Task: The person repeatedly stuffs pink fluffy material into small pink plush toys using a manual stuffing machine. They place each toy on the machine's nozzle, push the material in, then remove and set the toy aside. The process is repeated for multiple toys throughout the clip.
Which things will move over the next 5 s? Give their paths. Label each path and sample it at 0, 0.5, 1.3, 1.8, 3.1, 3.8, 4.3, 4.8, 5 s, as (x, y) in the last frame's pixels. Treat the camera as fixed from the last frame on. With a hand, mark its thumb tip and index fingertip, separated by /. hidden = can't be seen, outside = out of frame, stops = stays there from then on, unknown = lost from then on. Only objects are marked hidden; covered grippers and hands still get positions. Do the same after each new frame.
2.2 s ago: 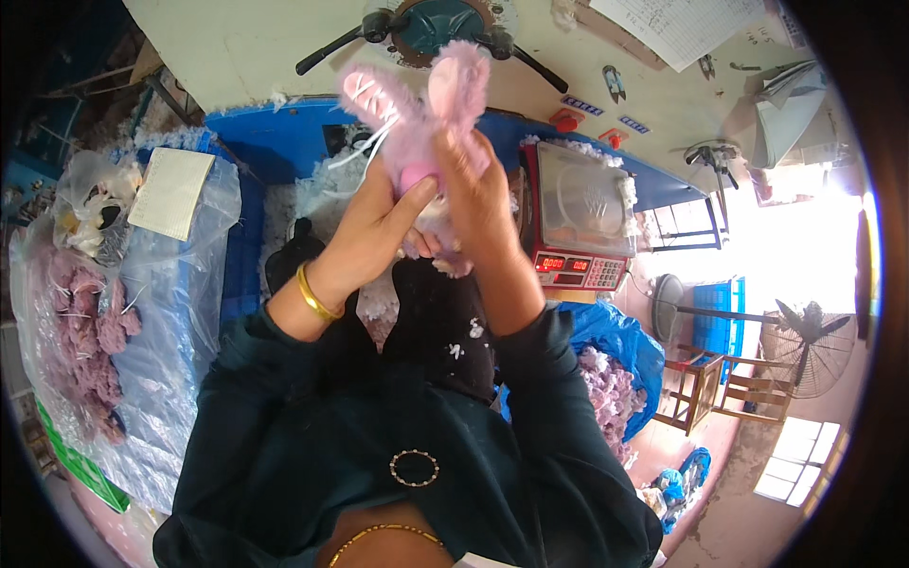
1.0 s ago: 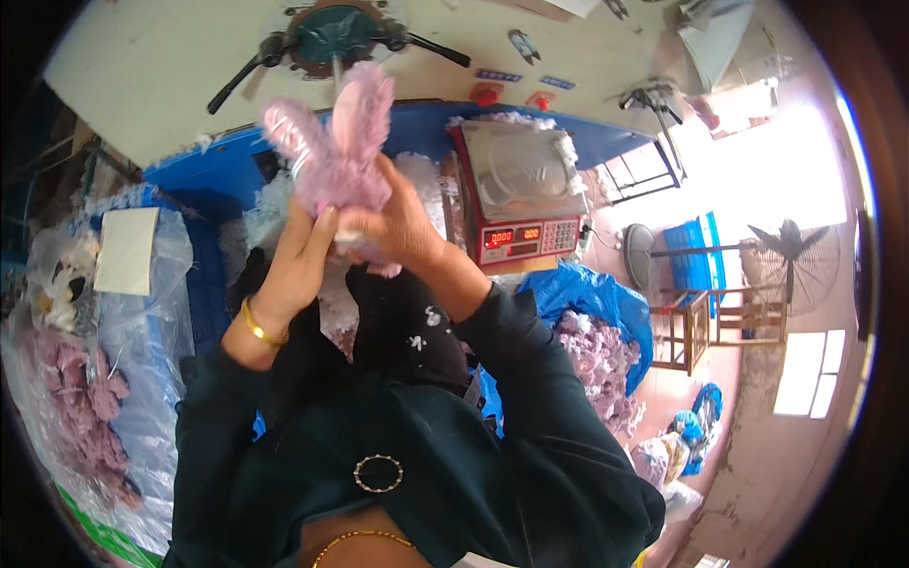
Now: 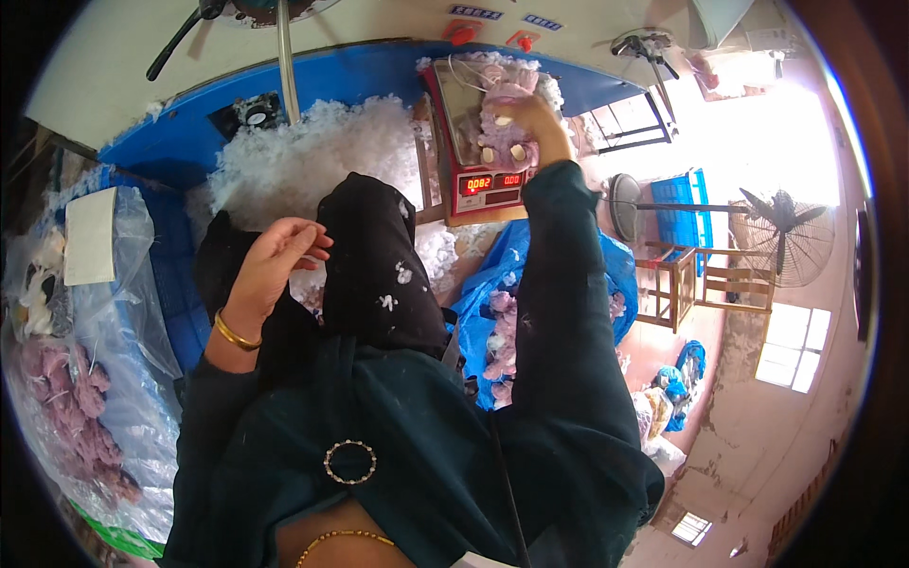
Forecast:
pink plush bunny toy: (506, 116) (273, 160) (353, 95) hidden hidden hidden hidden hidden hidden
pink plush bunny toy: (91, 390) (91, 390) (91, 390) (102, 370) (296, 221) (305, 256) (306, 233) (262, 135) (286, 97)
left hand: (308, 230)/(322, 231) (302, 200)/(303, 164) (240, 190)/(219, 156) (102, 379)/(95, 380) (254, 242)/(252, 200) (277, 253)/(279, 216) (288, 217)/(289, 190) (220, 95)/(239, 82) (266, 94)/(286, 91)
right hand: (489, 111)/(513, 108) (301, 199)/(304, 131) (342, 154)/(359, 84) (482, 206)/(482, 199) (310, 225)/(287, 220) (316, 255)/(293, 230) (329, 230)/(307, 215) (299, 127)/(312, 86) (280, 67)/(297, 39)

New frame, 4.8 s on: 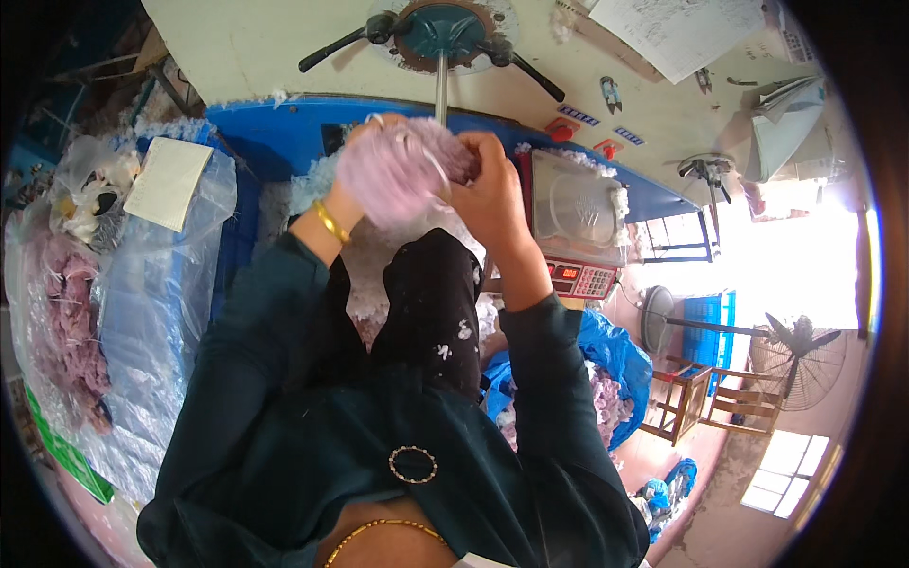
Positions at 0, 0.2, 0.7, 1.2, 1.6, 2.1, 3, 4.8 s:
pink plush bunny toy: (405, 170) (435, 146) (432, 168) (455, 139) (443, 179) (404, 190) (426, 153) (432, 151)
left hand: (369, 114)/(390, 111) (415, 135)/(427, 138) (410, 167)/(419, 160) (439, 181)/(431, 154) (429, 211)/(419, 180) (422, 200)/(442, 208) (444, 225)/(420, 201) (439, 200)/(442, 176)
right hand: (438, 177)/(460, 147) (437, 118)/(458, 99) (446, 121)/(460, 114) (473, 77)/(476, 68) (448, 126)/(462, 119) (409, 223)/(419, 218) (433, 133)/(455, 141) (450, 152)/(469, 162)

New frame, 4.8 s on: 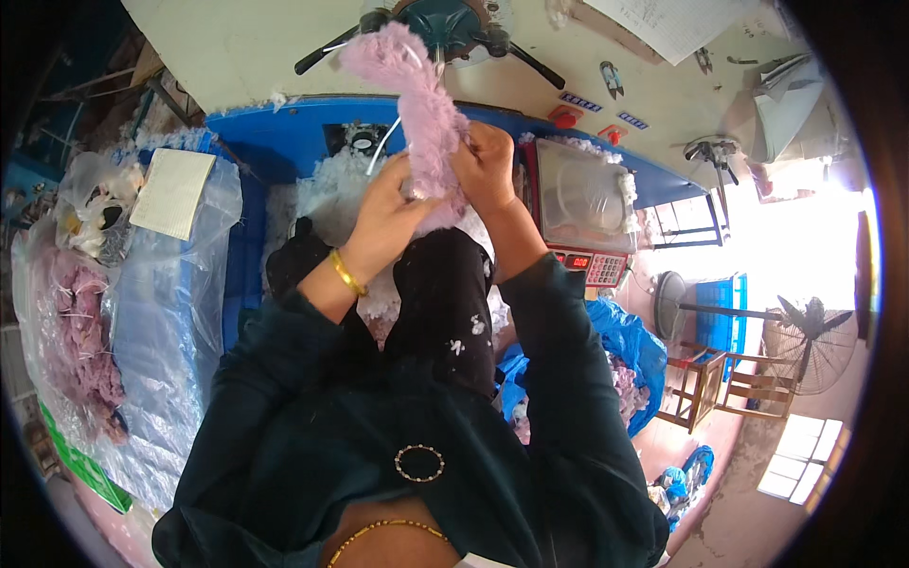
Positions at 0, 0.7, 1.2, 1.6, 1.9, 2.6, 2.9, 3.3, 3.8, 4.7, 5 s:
pink plush bunny toy: (430, 142) (427, 101) (418, 131) (466, 155) (426, 150) (437, 134) (431, 143) (581, 197) (585, 205) hidden hidden
left hand: (441, 190)/(442, 166) (430, 154)/(439, 121) (426, 179)/(422, 146) (441, 139)/(460, 141) (428, 161)/(436, 139) (450, 158)/(427, 130) (438, 173)/(419, 143) (364, 231)/(376, 226) (327, 251)/(338, 251) (93, 309)/(83, 314) (47, 307)/(45, 314)
right hand: (448, 142)/(468, 150) (448, 109)/(461, 116) (434, 118)/(454, 135) (480, 127)/(474, 131) (418, 203)/(436, 126) (427, 163)/(465, 102) (410, 176)/(463, 119) (584, 193)/(594, 186) (634, 189)/(634, 210) (440, 248)/(447, 239) (434, 238)/(443, 237)

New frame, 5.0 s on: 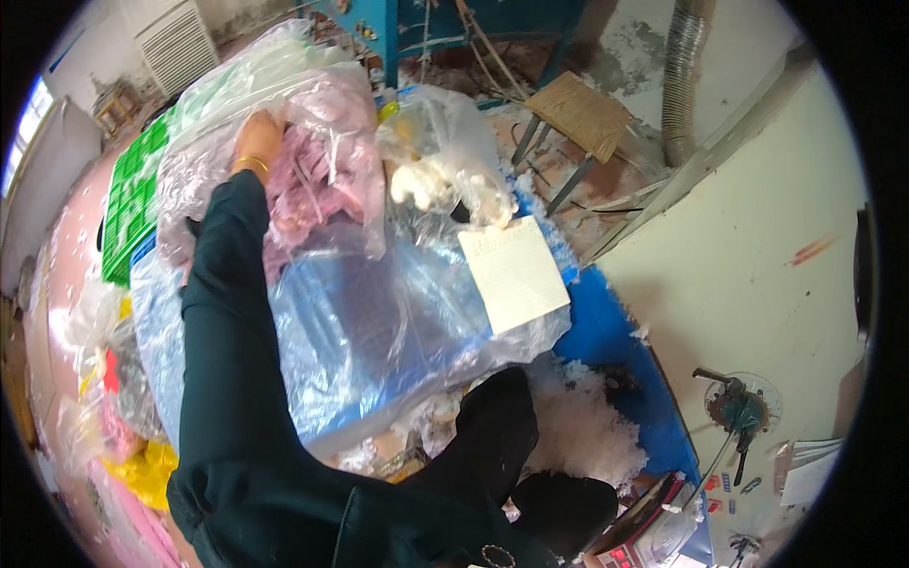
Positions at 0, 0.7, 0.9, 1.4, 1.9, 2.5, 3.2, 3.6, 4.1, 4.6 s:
pink plush bunny toy: hidden hidden hidden hidden (398, 342) (618, 523) (632, 534) (665, 496) (672, 466) (673, 502)
bunch of pink plush skins: (324, 156) (344, 181) (350, 209) (366, 248) (331, 209) stops
clear plastic bag of plush skins: (270, 142) (269, 156) (253, 169) (264, 187) stops
left hand: (279, 123)/(268, 120) (304, 155)/(298, 158) (304, 186)/(299, 186) (314, 261)/(303, 245) (396, 368)/(401, 338) (611, 498)/(617, 492) (611, 532)/(618, 527) (669, 478)/(672, 474) (686, 441)/(680, 441) (659, 492)/(669, 476)
right hand: (590, 493)/(588, 492) (600, 536)/(594, 539) (601, 555)/(594, 556) (607, 556)/(604, 554) (592, 490)/(609, 465) (612, 537)/(621, 516) (610, 552)/(626, 525) (672, 504)/(684, 495) (710, 441)/(718, 440) (678, 497)/(685, 493)

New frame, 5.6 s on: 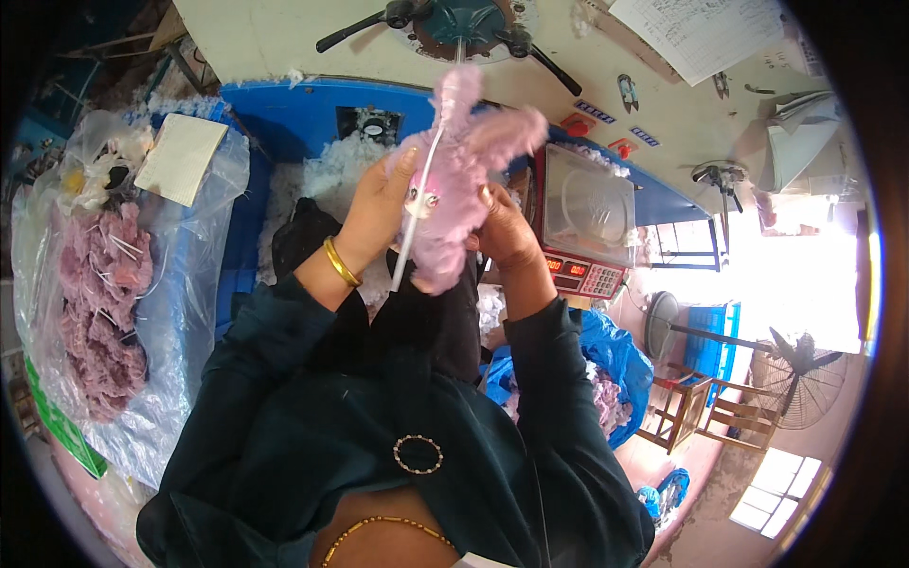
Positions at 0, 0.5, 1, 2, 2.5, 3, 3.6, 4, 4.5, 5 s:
pink plush bunny toy: (447, 185) (434, 179) (436, 127) (431, 112) (446, 112) (428, 99) (471, 149) (433, 135) (434, 151) (440, 146)
left hand: (412, 153)/(432, 164) (429, 127)/(458, 141) (438, 197)/(424, 166) (449, 125)/(436, 128) (454, 170)/(456, 144) (441, 139)/(442, 117) (439, 120)/(473, 133) (436, 149)/(442, 133) (450, 170)/(437, 123) (445, 159)/(434, 132)
right hand: (478, 173)/(454, 180) (439, 168)/(463, 175) (445, 105)/(465, 114) (442, 72)/(456, 85) (461, 120)/(476, 134) (447, 84)/(463, 100) (484, 121)/(496, 142) (427, 188)/(455, 120) (421, 187)/(459, 125) (419, 183)/(458, 135)

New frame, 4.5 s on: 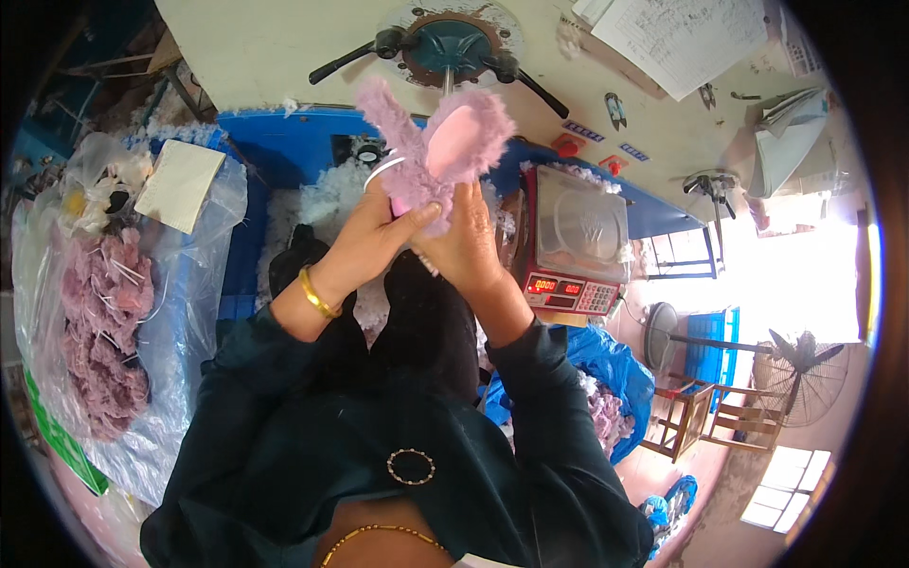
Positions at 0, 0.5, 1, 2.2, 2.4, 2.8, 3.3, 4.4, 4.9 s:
pink plush bunny toy: (423, 182) (429, 176) (584, 230) (465, 151) (471, 178) (512, 233) hidden hidden hidden
pink plush bunny toy: hidden hidden hidden hidden (122, 303) (130, 297) (185, 292) (424, 275) (427, 189)
left hand: (439, 201)/(425, 154) (434, 189)/(424, 162) (342, 260)/(352, 252) (435, 231)/(407, 172) (365, 249)/(345, 212) (138, 300)/(122, 298) (182, 277)/(175, 245) (396, 277)/(407, 256) (409, 174)/(421, 156)
right hand: (413, 217)/(447, 154) (410, 213)/(446, 164) (585, 220)/(594, 219) (432, 193)/(454, 146) (437, 215)/(466, 165) (497, 277)/(516, 230) (435, 302)/(428, 269) (422, 307)/(410, 263) (449, 197)/(460, 177)

